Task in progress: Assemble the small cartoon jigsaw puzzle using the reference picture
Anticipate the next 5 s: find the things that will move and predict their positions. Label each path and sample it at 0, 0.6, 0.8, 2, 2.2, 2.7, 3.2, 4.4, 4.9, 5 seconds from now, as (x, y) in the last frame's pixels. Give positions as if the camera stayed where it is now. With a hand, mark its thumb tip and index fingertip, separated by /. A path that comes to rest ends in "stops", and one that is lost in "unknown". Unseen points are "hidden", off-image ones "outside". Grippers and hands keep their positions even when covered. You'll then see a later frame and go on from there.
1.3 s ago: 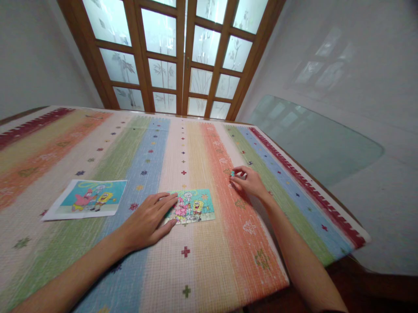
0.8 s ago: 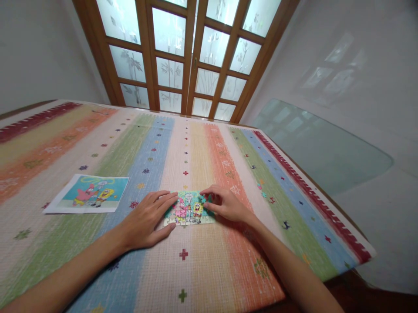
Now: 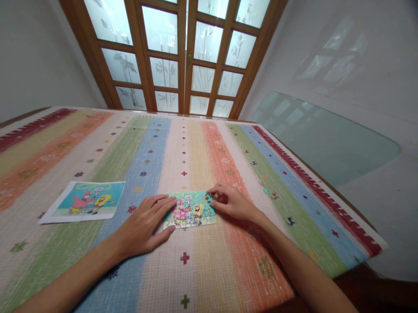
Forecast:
teal jigsaw piece: (209, 197) (210, 200) (210, 200) (193, 218) (187, 214) (184, 211) hidden hidden hidden hidden
left hand: (172, 224)/(180, 203) (171, 224)/(179, 203) (171, 224)/(178, 203) (173, 226)/(181, 205) (173, 225)/(183, 205) (171, 226)/(186, 219) (170, 225)/(178, 222) stops
right hand: (212, 202)/(207, 197) (213, 203)/(205, 199) (213, 203)/(205, 199) (198, 220)/(192, 223) (193, 222)/(185, 219) (194, 220)/(185, 212) (194, 221)/(186, 212) (194, 220)/(186, 212) (203, 201)/(200, 196) (215, 190)/(213, 189)

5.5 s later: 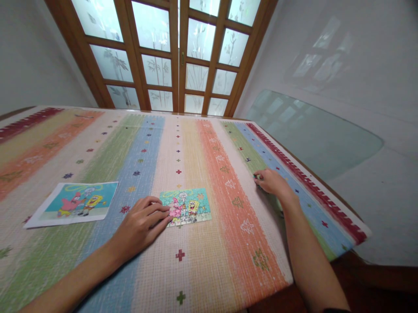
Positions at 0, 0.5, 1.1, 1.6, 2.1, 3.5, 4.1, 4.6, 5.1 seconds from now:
pink patterned jigsaw piece: (256, 177) (255, 178) (189, 200) (178, 209) (171, 211) (169, 209) (168, 209) hidden hidden
left hand: (170, 217)/(173, 217) (167, 219)/(172, 219) (166, 220)/(172, 219) (166, 220)/(172, 218) (165, 221)/(171, 219) (163, 220)/(175, 212) stops
right hand: (256, 180)/(253, 178) (255, 179)/(256, 179) (197, 202)/(190, 200) (189, 218)/(182, 213) (183, 228)/(176, 217) (178, 229)/(172, 213) (176, 230)/(172, 213) (184, 217)/(179, 206) (185, 218)/(179, 208)

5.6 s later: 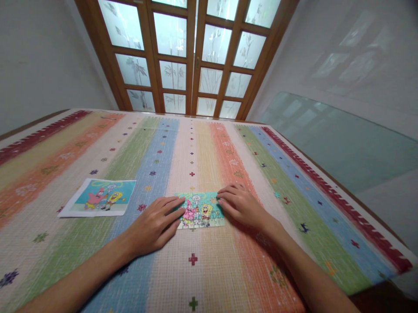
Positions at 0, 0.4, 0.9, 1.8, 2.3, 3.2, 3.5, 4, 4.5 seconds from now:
teal jigsaw piece: (277, 195) (277, 195) (277, 195) (277, 195) (272, 191) (272, 194) (265, 189) (221, 200) (221, 202)
left hand: (175, 220)/(188, 213) (175, 220)/(189, 210) (176, 216)/(178, 190) (175, 217)/(179, 190) (177, 226)/(181, 194) (178, 226)/(181, 194) (179, 226)/(182, 194) (182, 218)/(187, 196) (209, 215)/(211, 207)
right hand: (219, 202)/(215, 202) (220, 212)/(216, 201) (221, 221)/(214, 193) (221, 218)/(212, 193) (268, 194)/(268, 190) (273, 197)/(270, 194) (265, 191)/(266, 191) (218, 203)/(217, 202) (218, 203)/(220, 205)

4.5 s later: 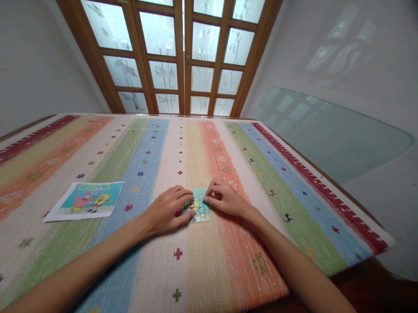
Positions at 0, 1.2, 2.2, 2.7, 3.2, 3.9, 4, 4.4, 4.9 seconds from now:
teal jigsaw piece: (204, 198) (200, 195) (200, 195) (199, 194) (201, 194) (198, 194) (198, 194) (198, 191) (202, 193)
left hand: (194, 212)/(196, 204) (193, 216)/(204, 201) (194, 217)/(206, 202) (193, 215)/(199, 194) (193, 215)/(198, 195) (194, 216)/(203, 205) stops
right hand: (204, 199)/(206, 201) (203, 198)/(203, 199) (204, 197)/(202, 200) (203, 199)/(201, 198) (202, 198)/(203, 197) (200, 197)/(198, 199) (200, 196)/(198, 198) (201, 194)/(196, 195) (207, 195)/(204, 198)

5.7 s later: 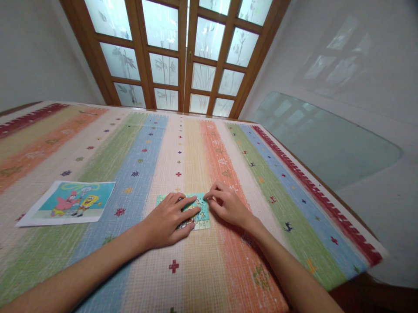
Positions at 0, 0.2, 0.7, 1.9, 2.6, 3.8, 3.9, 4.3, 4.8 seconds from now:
left hand: (192, 223)/(201, 212) (193, 223)/(202, 212) (193, 223)/(202, 207) (194, 221)/(201, 206) (184, 200)/(188, 189) (156, 232)/(159, 189) (157, 231)/(160, 189) (160, 230)/(163, 189) (156, 231)/(161, 193)
right hand: (211, 199)/(204, 202) (212, 202)/(203, 205) (211, 204)/(202, 207) (209, 204)/(202, 206) (210, 203)/(202, 205) (205, 232)/(197, 192) (206, 230)/(199, 190) (207, 229)/(200, 188) (210, 228)/(202, 193)

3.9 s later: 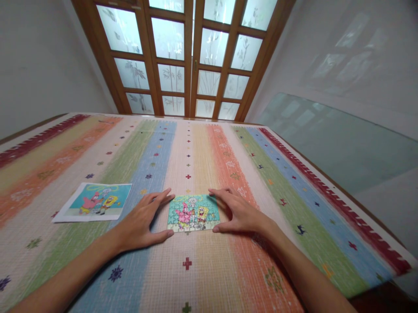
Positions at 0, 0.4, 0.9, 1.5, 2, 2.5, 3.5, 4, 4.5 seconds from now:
left hand: (170, 230)/(172, 190) (173, 229)/(175, 190) (168, 229)/(173, 194) (173, 227)/(174, 196) (170, 225)/(173, 195) (172, 224)/(174, 196) (176, 220)/(176, 195) (173, 203)/(175, 182) (93, 197)/(76, 204)
right hand: (216, 231)/(208, 191) (217, 229)/(210, 190) (219, 228)/(211, 194) (217, 229)/(208, 197) (220, 225)/(210, 197) (219, 223)/(211, 197) (217, 221)/(210, 201) (214, 212)/(208, 191) (223, 192)/(217, 182)

